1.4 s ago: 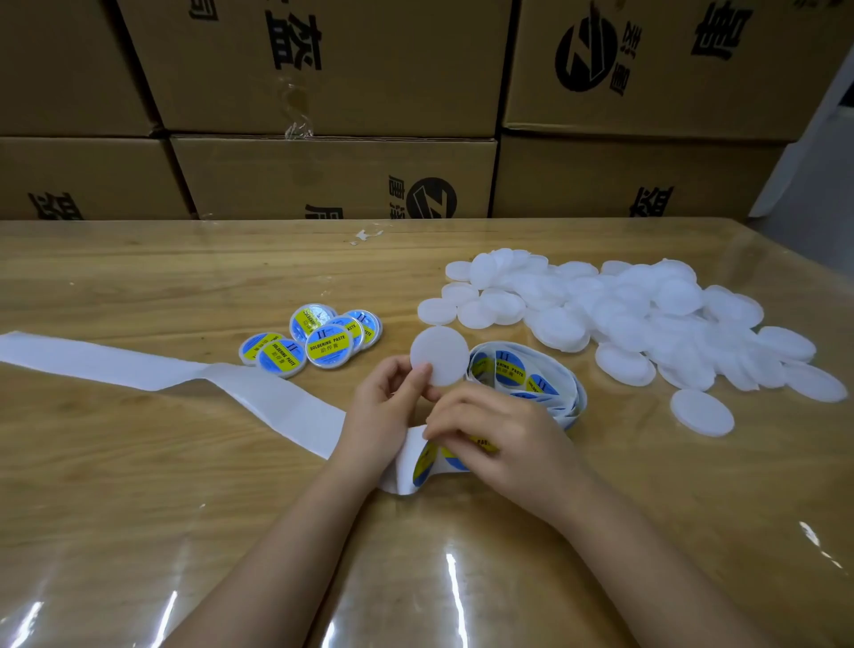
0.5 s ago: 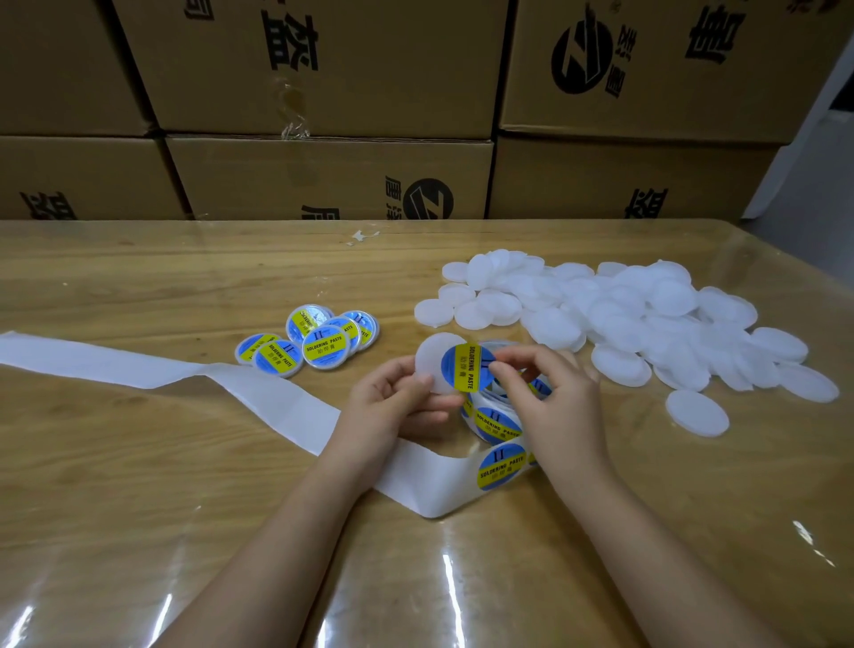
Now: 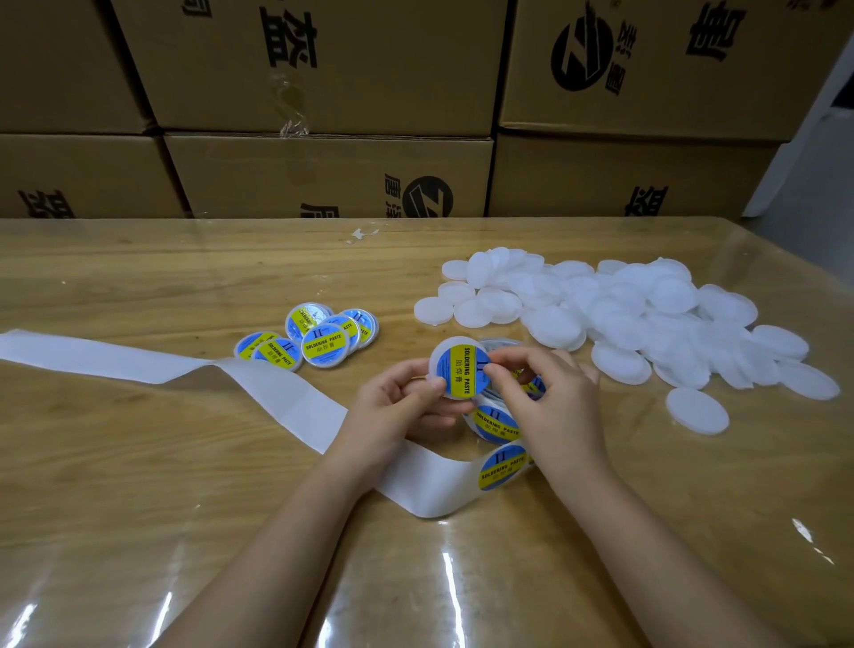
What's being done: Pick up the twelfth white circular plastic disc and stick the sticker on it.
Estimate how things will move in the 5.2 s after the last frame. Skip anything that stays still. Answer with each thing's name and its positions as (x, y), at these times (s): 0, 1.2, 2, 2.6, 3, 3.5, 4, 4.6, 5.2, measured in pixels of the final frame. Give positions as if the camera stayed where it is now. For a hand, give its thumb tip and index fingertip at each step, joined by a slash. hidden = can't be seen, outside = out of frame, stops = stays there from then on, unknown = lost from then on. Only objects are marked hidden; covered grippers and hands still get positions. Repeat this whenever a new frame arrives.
white plastic disc: (456, 366) (458, 370) (462, 368) (479, 389) (484, 399) (476, 391) (460, 377) (458, 384) (458, 385)
round blue and yellow sticker: (464, 371) (460, 372) (463, 368) (480, 389) (484, 399) (477, 391) (460, 377) (458, 384) (458, 385)
left hand: (442, 378)/(457, 361) (442, 375)/(459, 370) (438, 372)/(460, 372) (457, 388)/(477, 390) (458, 396)/(482, 395) (461, 388)/(462, 407) (433, 381)/(438, 394) (452, 400)/(449, 397) (451, 386)/(458, 402)
right hand: (485, 364)/(485, 364) (494, 354)/(511, 337) (483, 370)/(475, 337) (496, 360)/(511, 377) (476, 367)/(515, 381) (447, 386)/(495, 372) (441, 399)/(479, 367) (473, 371)/(484, 369) (476, 366)/(465, 349)

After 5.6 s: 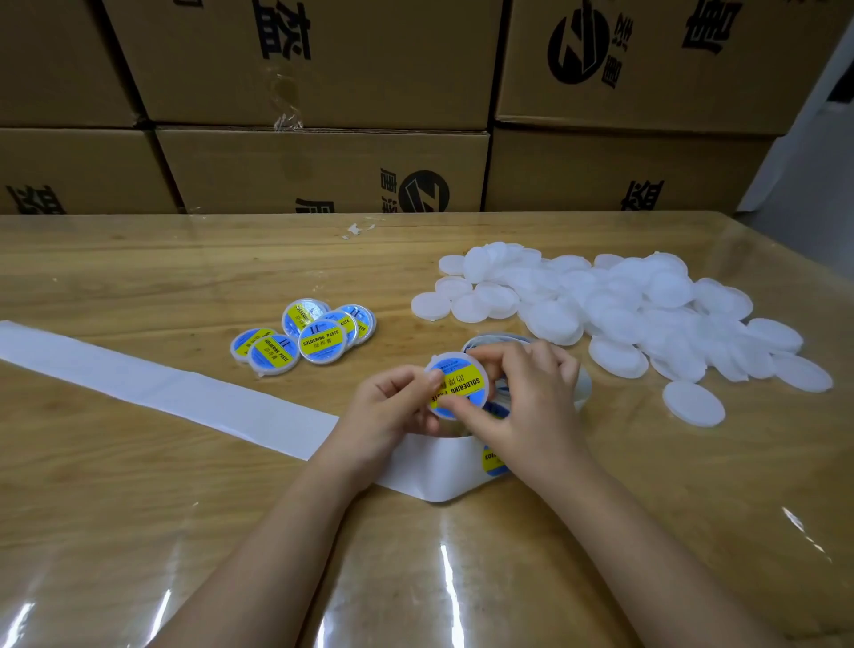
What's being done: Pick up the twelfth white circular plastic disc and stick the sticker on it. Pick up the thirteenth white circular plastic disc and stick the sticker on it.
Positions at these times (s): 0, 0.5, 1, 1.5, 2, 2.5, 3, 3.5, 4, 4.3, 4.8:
white plastic disc: (458, 386) (468, 392) (450, 384) (458, 400) (383, 344) (319, 353) (314, 352) (315, 336) stops
white plastic disc: (618, 357) (618, 357) (618, 357) (618, 357) (618, 357) (618, 357) (608, 350) (592, 343) (565, 317) (484, 369) (440, 368)
round blue and yellow sticker: (458, 386) (468, 394) (450, 385) (458, 400) (383, 344) (319, 353) (314, 352) (315, 336) stops
round blue and yellow sticker: (494, 458) (494, 458) (494, 458) (494, 458) (494, 458) (494, 458) (494, 458) (494, 458) (494, 458) (494, 458) (453, 427)
left hand: (443, 376)/(451, 399) (462, 390)/(470, 391) (439, 367)/(458, 377) (448, 380)/(463, 394) (389, 353)/(380, 339) (310, 352)/(305, 341) (316, 376)/(324, 366) (349, 357)/(355, 353) (458, 381)/(473, 380) (462, 382)/(474, 387) (421, 364)/(422, 388)
right hand: (442, 389)/(463, 359) (479, 357)/(492, 372) (471, 364)/(457, 344) (470, 365)/(482, 383) (572, 331)/(548, 336) (619, 356)/(602, 339) (600, 362)/(599, 344) (595, 358)/(593, 355) (574, 320)/(579, 313) (498, 355)/(490, 344) (508, 370)/(502, 361)

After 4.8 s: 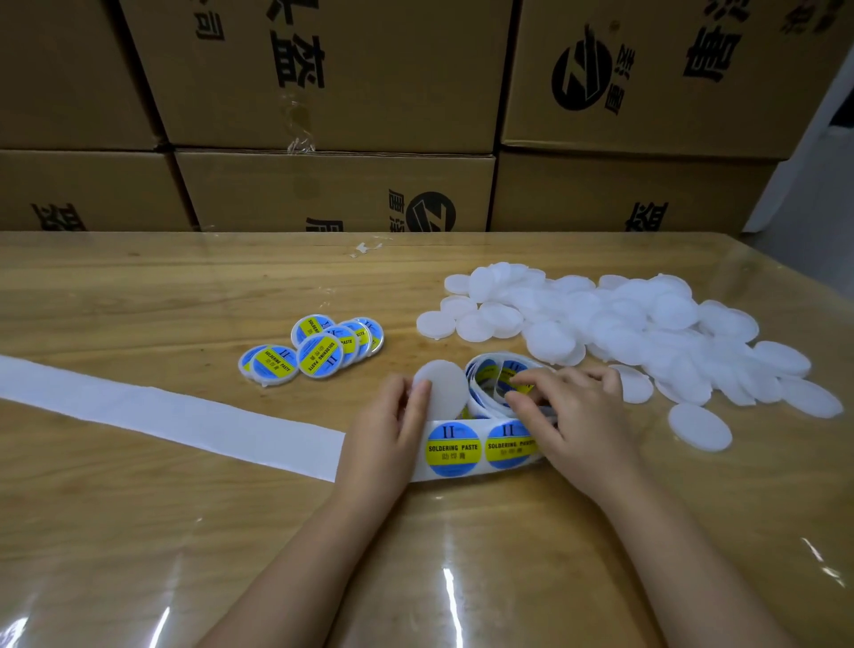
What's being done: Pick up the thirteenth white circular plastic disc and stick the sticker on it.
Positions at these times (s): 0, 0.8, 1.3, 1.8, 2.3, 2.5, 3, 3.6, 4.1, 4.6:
white plastic disc: (440, 390) (417, 387) (427, 392) (442, 396) (445, 392) (441, 393) (441, 390) (449, 382) (455, 386) (457, 389)
round blue and yellow sticker: (454, 449) (431, 447) (421, 449) (411, 470) (406, 480) (417, 480) (440, 396) (466, 380) (462, 388) (461, 389)
left hand: (425, 383)/(425, 407) (411, 374)/(406, 389) (413, 371)/(424, 400) (438, 384)/(435, 418) (437, 381)/(430, 416) (431, 379)/(430, 414) (426, 380)/(433, 404) (436, 384)/(448, 386) (440, 386)/(456, 391) (443, 391)/(454, 399)
right hand: (510, 391)/(505, 381) (463, 437)/(462, 407) (448, 421)/(446, 415) (429, 430)/(427, 433) (423, 438)/(397, 426) (427, 431)/(412, 431) (470, 393)/(461, 391) (489, 376)/(485, 372) (482, 381)/(479, 378) (479, 387)/(481, 384)

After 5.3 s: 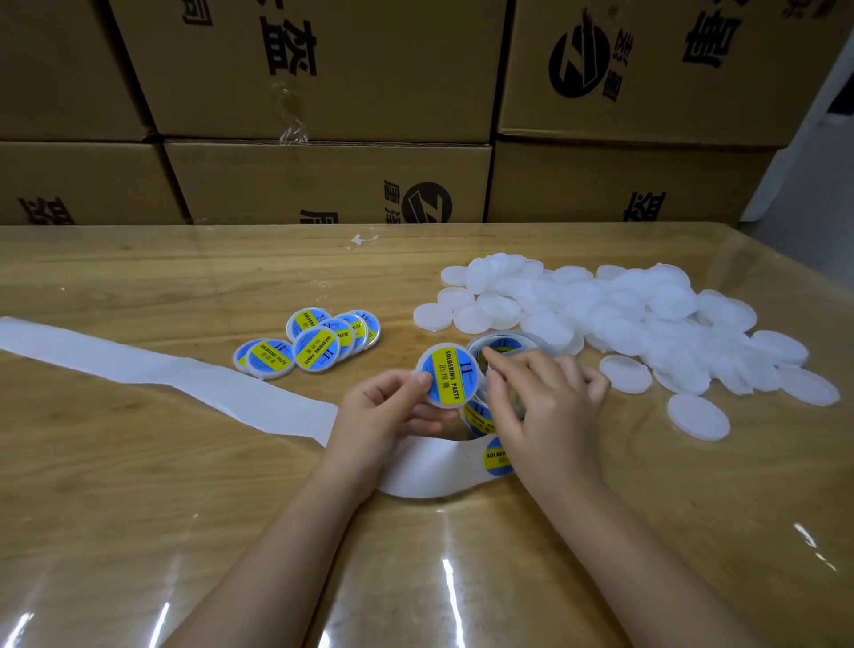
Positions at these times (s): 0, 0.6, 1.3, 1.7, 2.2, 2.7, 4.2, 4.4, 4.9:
white plastic disc: (447, 375) (434, 365) (450, 386) (452, 384) (451, 383) (463, 387) (453, 382) (454, 384) (467, 387)
round blue and yellow sticker: (448, 375) (434, 365) (450, 386) (452, 384) (451, 383) (463, 387) (453, 382) (454, 384) (467, 387)
left hand: (430, 373)/(451, 383) (407, 368)/(429, 378) (421, 375)/(446, 389) (418, 371)/(442, 393) (418, 373)/(441, 388) (448, 396)/(462, 398) (441, 383)/(459, 388) (444, 382)/(456, 389) (457, 385)/(468, 388)
right hand: (500, 366)/(487, 353) (481, 371)/(461, 358) (474, 372)/(458, 353) (447, 392)/(422, 374) (447, 391)/(471, 347) (467, 374)/(476, 354) (454, 392)/(463, 343) (475, 378)/(465, 340) (488, 368)/(478, 356)

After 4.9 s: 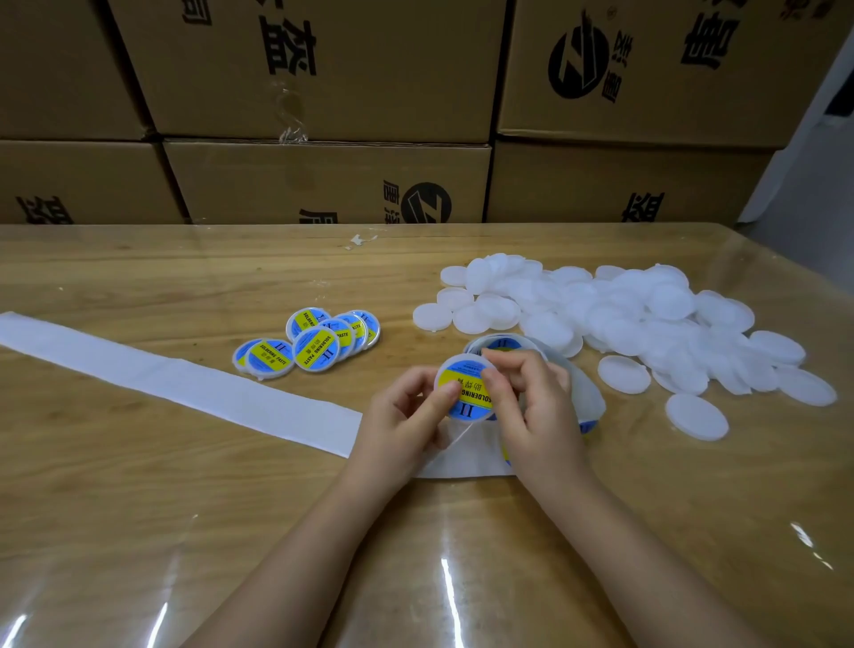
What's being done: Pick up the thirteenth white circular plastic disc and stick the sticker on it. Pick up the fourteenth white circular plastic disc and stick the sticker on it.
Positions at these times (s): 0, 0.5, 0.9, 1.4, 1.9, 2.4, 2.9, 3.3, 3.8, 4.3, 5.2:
white plastic disc: (467, 387) (471, 406) (448, 393) (456, 393) (476, 402) (460, 392) (459, 379) (450, 368) (338, 367) (314, 359) (296, 366)
roll of stickers with backing strip: (520, 371) (520, 371) (520, 371) (520, 371) (520, 371) (520, 371) (520, 371) (520, 371) (512, 386) (510, 381) (498, 390)
round blue and yellow sticker: (467, 387) (471, 406) (448, 393) (456, 393) (476, 402) (460, 392) (459, 379) (450, 368) (338, 367) (314, 359) (296, 366)
left hand: (457, 385)/(468, 389) (453, 385)/(476, 383) (435, 376)/(437, 369) (441, 381)/(448, 371) (489, 444)/(482, 367) (439, 380)/(451, 370) (443, 381)/(451, 377) (431, 373)/(441, 383) (314, 368)/(316, 388) (370, 386)/(352, 397) (450, 403)/(406, 441)
right hand: (488, 368)/(478, 356) (473, 371)/(483, 385) (453, 399)/(453, 357) (474, 380)/(471, 370) (494, 368)/(494, 370) (454, 399)/(457, 354) (489, 378)/(468, 335) (513, 364)/(493, 331) (592, 344)/(580, 322) (589, 336)/(563, 336) (540, 348)/(517, 380)

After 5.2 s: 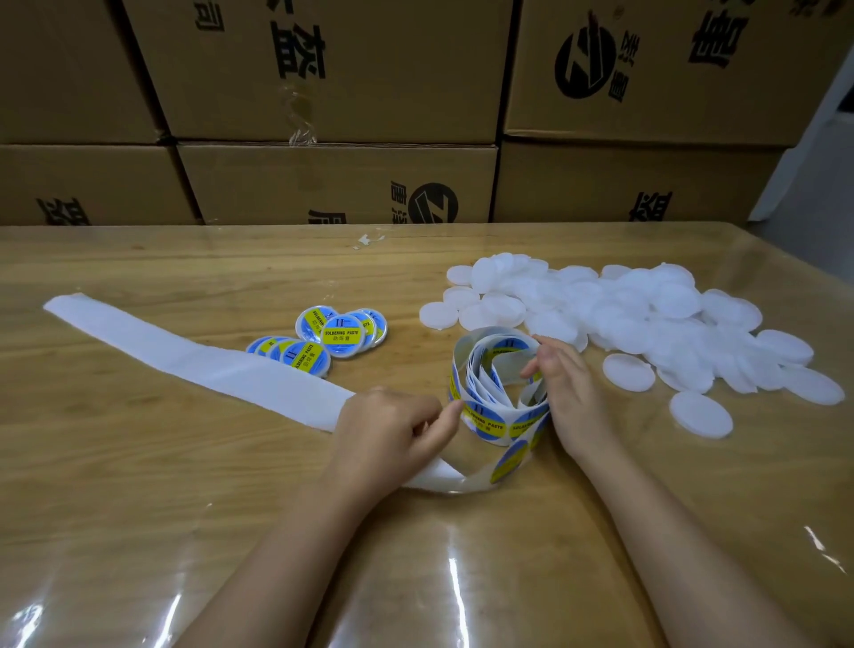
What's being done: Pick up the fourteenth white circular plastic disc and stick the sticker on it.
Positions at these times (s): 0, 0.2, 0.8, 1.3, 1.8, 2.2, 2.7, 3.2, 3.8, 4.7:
white plastic disc: (627, 371) (627, 371) (627, 371) (615, 364) (590, 326) (446, 370) (436, 389) (426, 374) (418, 380) (424, 375)
roll of stickers with backing strip: (500, 385) (506, 384) (517, 388) (517, 382) stops
left hand: (455, 398)/(411, 435) (414, 384)/(370, 421) (404, 371)/(369, 400) (435, 395)/(436, 422) (426, 432)/(444, 428) (437, 417)/(435, 361) (448, 410)/(431, 353) (415, 388)/(400, 392) (410, 379)/(401, 406) (420, 386)/(400, 400)
right hand: (544, 345)/(521, 377) (554, 346)/(535, 380) (541, 352)/(545, 379) (600, 375)/(605, 363) (591, 341)/(585, 340) (472, 389)/(464, 391) (449, 400)/(461, 399) (464, 403)/(458, 390) (443, 438)/(434, 420) (443, 433)/(436, 433)

